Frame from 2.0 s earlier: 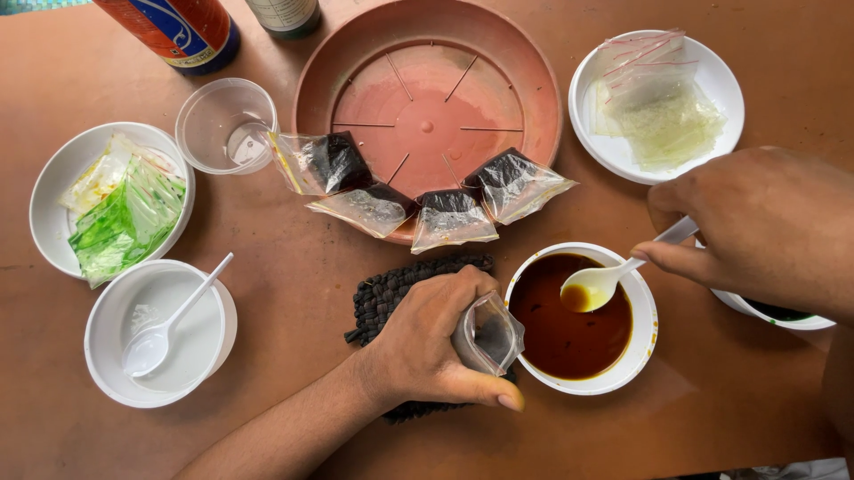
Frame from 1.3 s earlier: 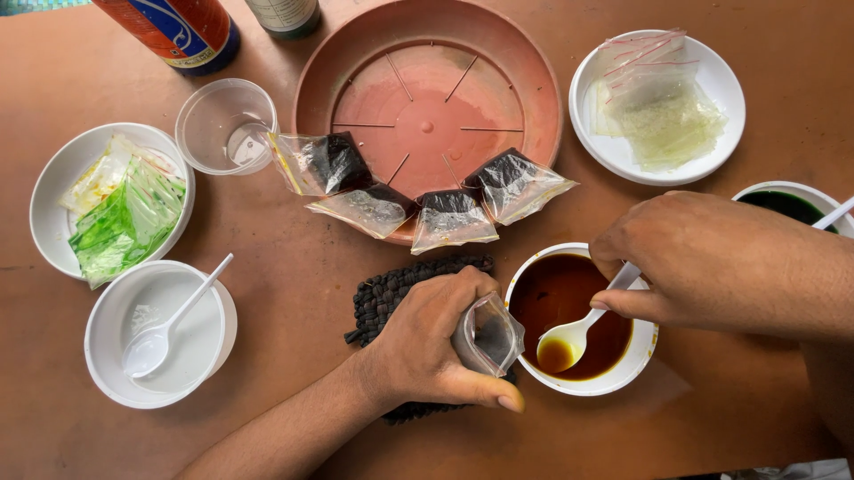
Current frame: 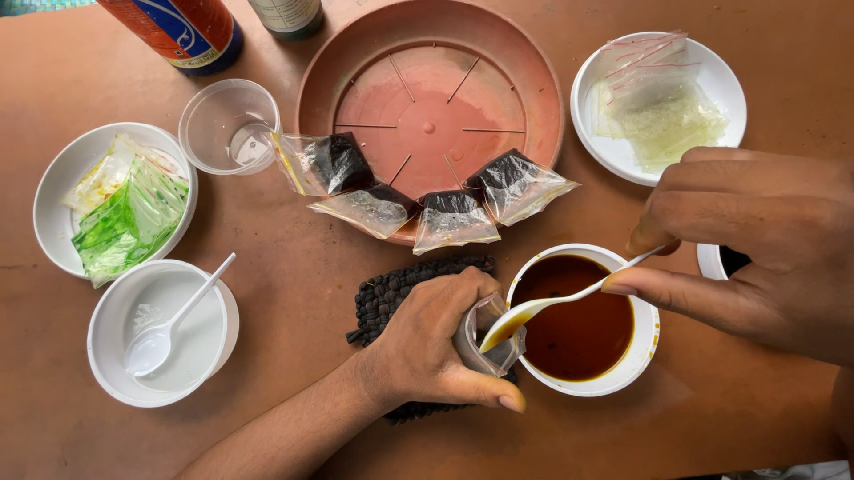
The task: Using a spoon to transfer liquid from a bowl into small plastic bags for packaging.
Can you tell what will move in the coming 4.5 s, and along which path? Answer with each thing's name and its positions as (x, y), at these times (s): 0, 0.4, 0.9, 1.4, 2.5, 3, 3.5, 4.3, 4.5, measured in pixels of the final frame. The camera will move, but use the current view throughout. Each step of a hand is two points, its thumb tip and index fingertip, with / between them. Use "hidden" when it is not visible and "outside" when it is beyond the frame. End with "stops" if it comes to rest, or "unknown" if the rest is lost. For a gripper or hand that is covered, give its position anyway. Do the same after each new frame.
white plastic spoon stained yellow: (550, 303) (551, 307) (625, 288) (620, 284) (603, 315) (621, 295) (602, 285) (565, 295) (552, 301)
right hand: (605, 287)/(646, 264) (607, 287)/(646, 265) (650, 259)/(716, 253) (646, 266)/(706, 255) (627, 290)/(667, 279) (651, 264)/(701, 252) (648, 257)/(678, 245) (620, 291)/(656, 258) (617, 296)/(652, 259)

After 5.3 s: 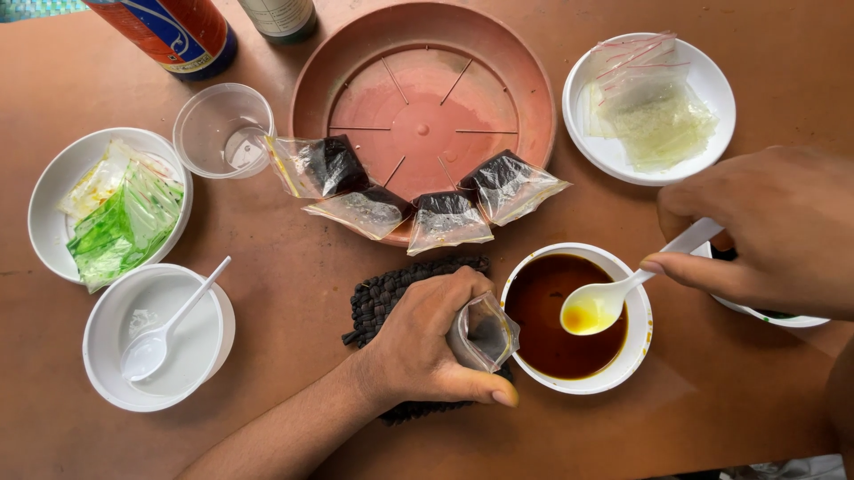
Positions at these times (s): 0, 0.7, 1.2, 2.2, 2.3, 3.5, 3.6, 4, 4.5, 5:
white plastic spoon stained yellow: (621, 289) (586, 297) (566, 316) (593, 283) (583, 286) (564, 287) (584, 272) (609, 280) (589, 294) (574, 317)
right hand: (648, 262)/(705, 250) (608, 282)/(661, 270) (579, 296)/(612, 288) (628, 253)/(663, 242) (619, 257)/(653, 248) (597, 275)/(643, 245) (623, 257)/(660, 231) (630, 262)/(685, 250) (611, 277)/(660, 267) (591, 301)/(621, 286)

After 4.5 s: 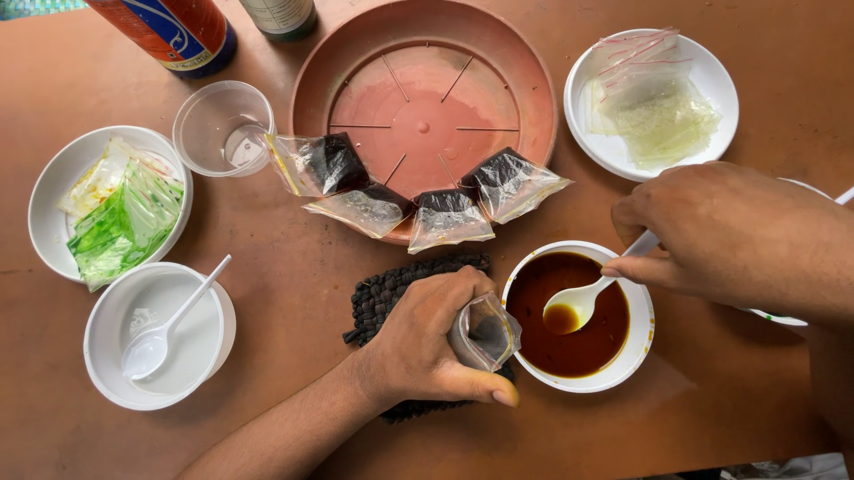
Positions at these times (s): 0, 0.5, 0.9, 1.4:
white plastic spoon stained yellow: (591, 292) (576, 316) (574, 318) (606, 296)
right hand: (613, 275)/(662, 266) (593, 299)/(623, 285) (588, 301)/(626, 289) (628, 271)/(683, 260)

